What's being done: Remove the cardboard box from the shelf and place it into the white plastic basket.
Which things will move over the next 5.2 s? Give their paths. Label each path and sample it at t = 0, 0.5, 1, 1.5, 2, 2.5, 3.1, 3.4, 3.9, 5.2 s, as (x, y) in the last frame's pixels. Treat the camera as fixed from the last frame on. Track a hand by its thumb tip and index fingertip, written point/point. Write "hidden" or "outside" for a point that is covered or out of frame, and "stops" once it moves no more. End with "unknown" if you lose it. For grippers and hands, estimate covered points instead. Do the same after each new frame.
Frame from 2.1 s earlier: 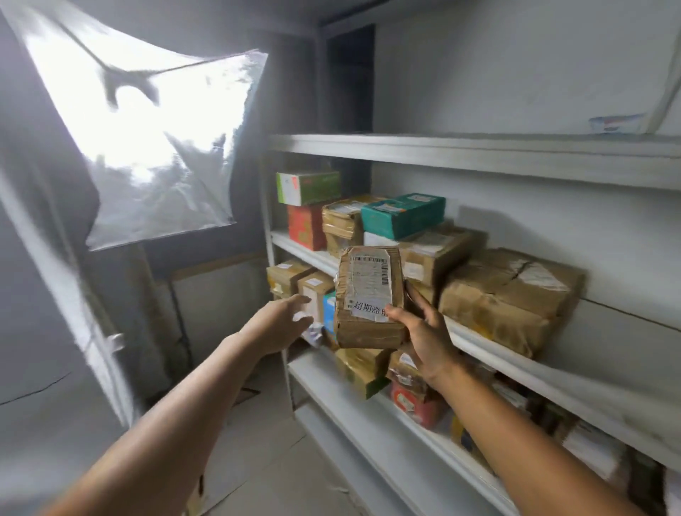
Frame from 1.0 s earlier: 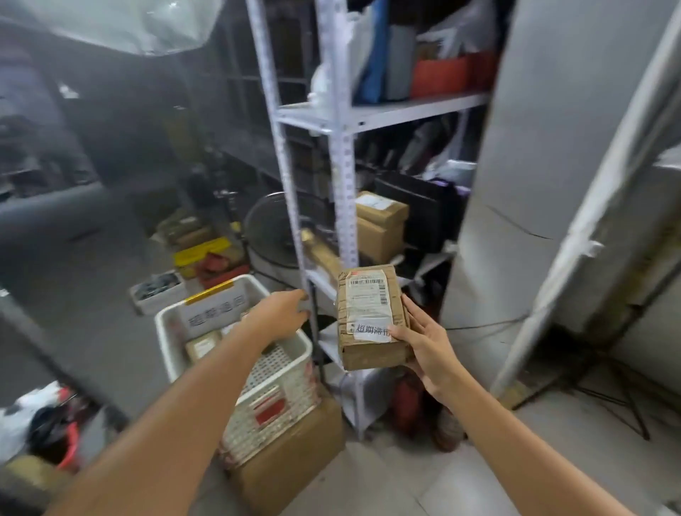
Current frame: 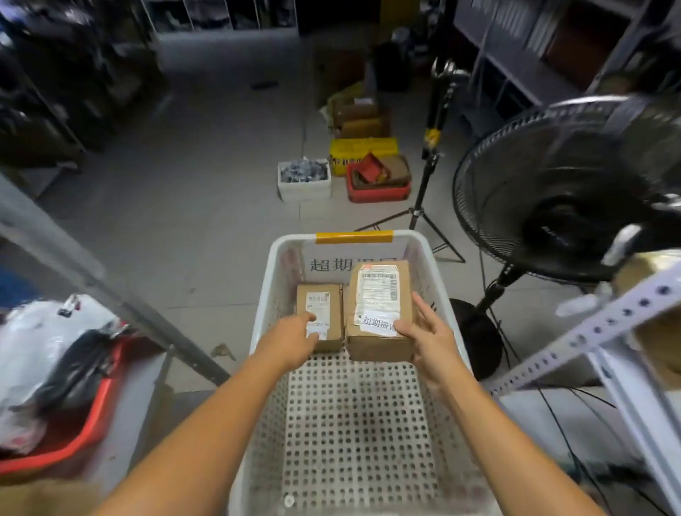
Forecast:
small worn cardboard box: (380, 309) (355, 290) (355, 295) (356, 299) (356, 299) hidden hidden hidden hidden hidden
left hand: (318, 329)/(315, 313) (330, 309)/(327, 295) (331, 312)/(328, 296) (315, 292)/(315, 280) (297, 260)/(304, 235) unknown
right hand: (393, 325)/(408, 294) (362, 297)/(373, 279) (364, 305)/(371, 286) (378, 293)/(387, 286) (454, 289)/(481, 268) unknown

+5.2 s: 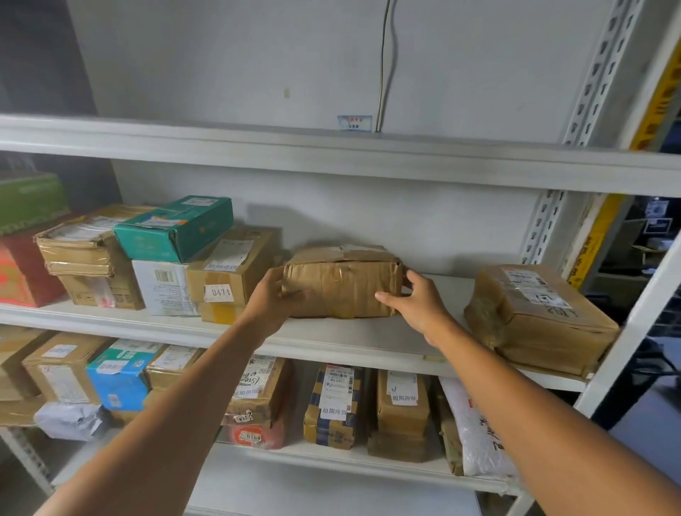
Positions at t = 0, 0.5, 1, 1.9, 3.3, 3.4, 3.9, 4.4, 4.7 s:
large crumpled cardboard box: (343, 283) (378, 263) (374, 260) (357, 259) (411, 306) stops
cardboard box with large white label: (232, 265) (232, 265) (232, 265) (232, 265) (232, 265) (232, 265) (232, 265) (233, 263) (237, 251)
left hand: (310, 295)/(293, 273) (341, 290)/(322, 248) (339, 279)/(315, 245) (313, 282)/(303, 268) (339, 328)/(332, 307) (312, 327)/(305, 306) (170, 302)/(160, 285) (195, 269)/(199, 276) (200, 262)/(204, 258)
right hand: (375, 292)/(385, 278) (421, 284)/(425, 263) (412, 276)/(418, 258) (380, 286)/(402, 256) (449, 316)/(466, 300) (435, 310)/(449, 294) (257, 276)/(276, 270) (233, 259)/(241, 262) (243, 277)/(263, 253)

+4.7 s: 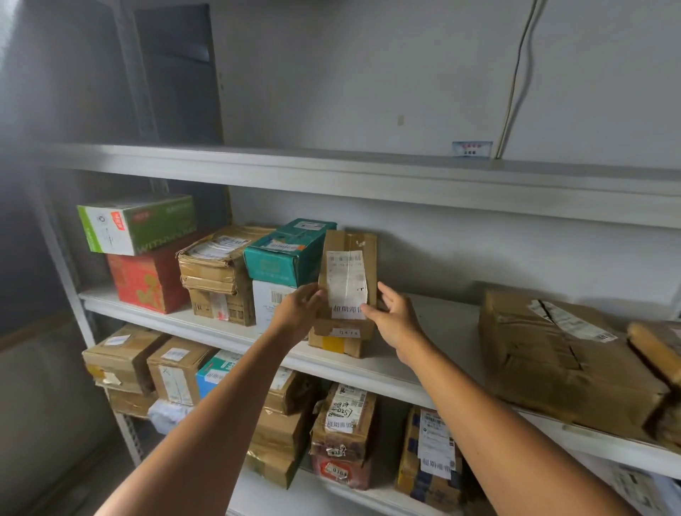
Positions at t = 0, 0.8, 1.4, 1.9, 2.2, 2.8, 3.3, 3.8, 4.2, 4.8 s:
cardboard box with large white label: (347, 279) (236, 379) hidden hidden hidden hidden hidden hidden hidden hidden
left hand: (322, 290)/(323, 285) (222, 455)/(199, 419) unknown
right hand: (361, 309)/(378, 284) (278, 421)/(278, 370) outside unknown

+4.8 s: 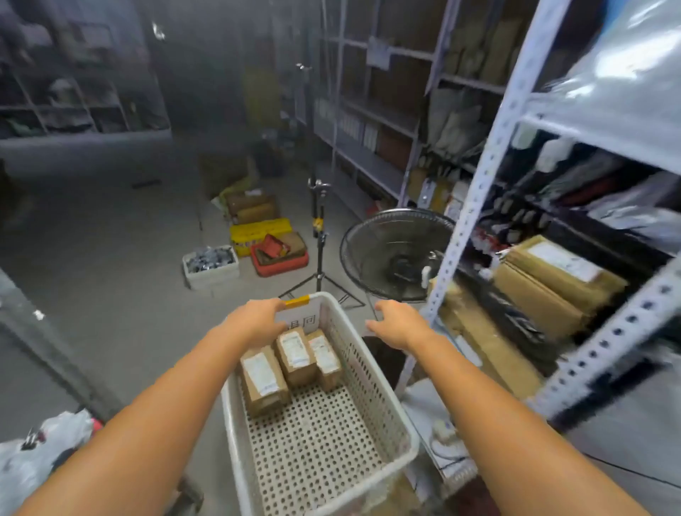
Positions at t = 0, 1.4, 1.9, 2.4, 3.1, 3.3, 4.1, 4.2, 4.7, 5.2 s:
taped cardboard box with torn label: hidden hidden hidden hidden hidden hidden outside outside outside (396, 408)

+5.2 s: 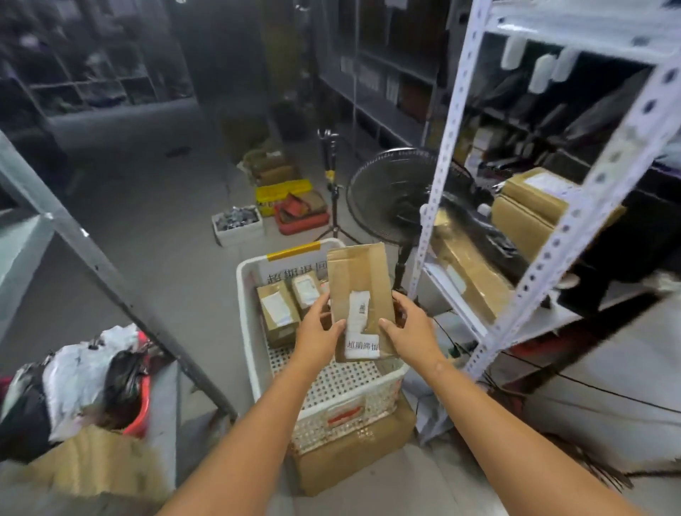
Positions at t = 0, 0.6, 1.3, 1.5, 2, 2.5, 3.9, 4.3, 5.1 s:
taped cardboard box with torn label: (361, 301) (284, 287) (274, 298) (274, 296) (276, 301) stops
left hand: (342, 318)/(330, 288) (277, 296)/(264, 283) (269, 301)/(257, 293) (268, 294)/(259, 289) (274, 239)/(273, 233) (353, 211)/(347, 199) unknown
right hand: (380, 320)/(383, 291) (297, 288)/(297, 272) (282, 297)/(285, 286) (283, 288)/(288, 282) (323, 235)/(334, 229) (432, 242)/(443, 234) unknown

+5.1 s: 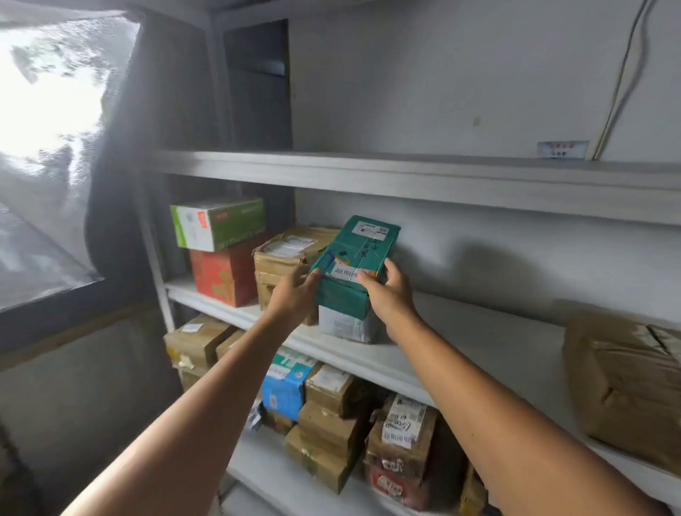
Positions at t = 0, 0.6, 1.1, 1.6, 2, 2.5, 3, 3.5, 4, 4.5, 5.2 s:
teal box: (355, 261) (235, 390) outside hidden hidden hidden hidden hidden hidden hidden hidden
left hand: (317, 270)/(319, 271) (203, 423)/(189, 386) outside unknown
right hand: (359, 270)/(368, 260) (266, 424)/(276, 358) outside unknown

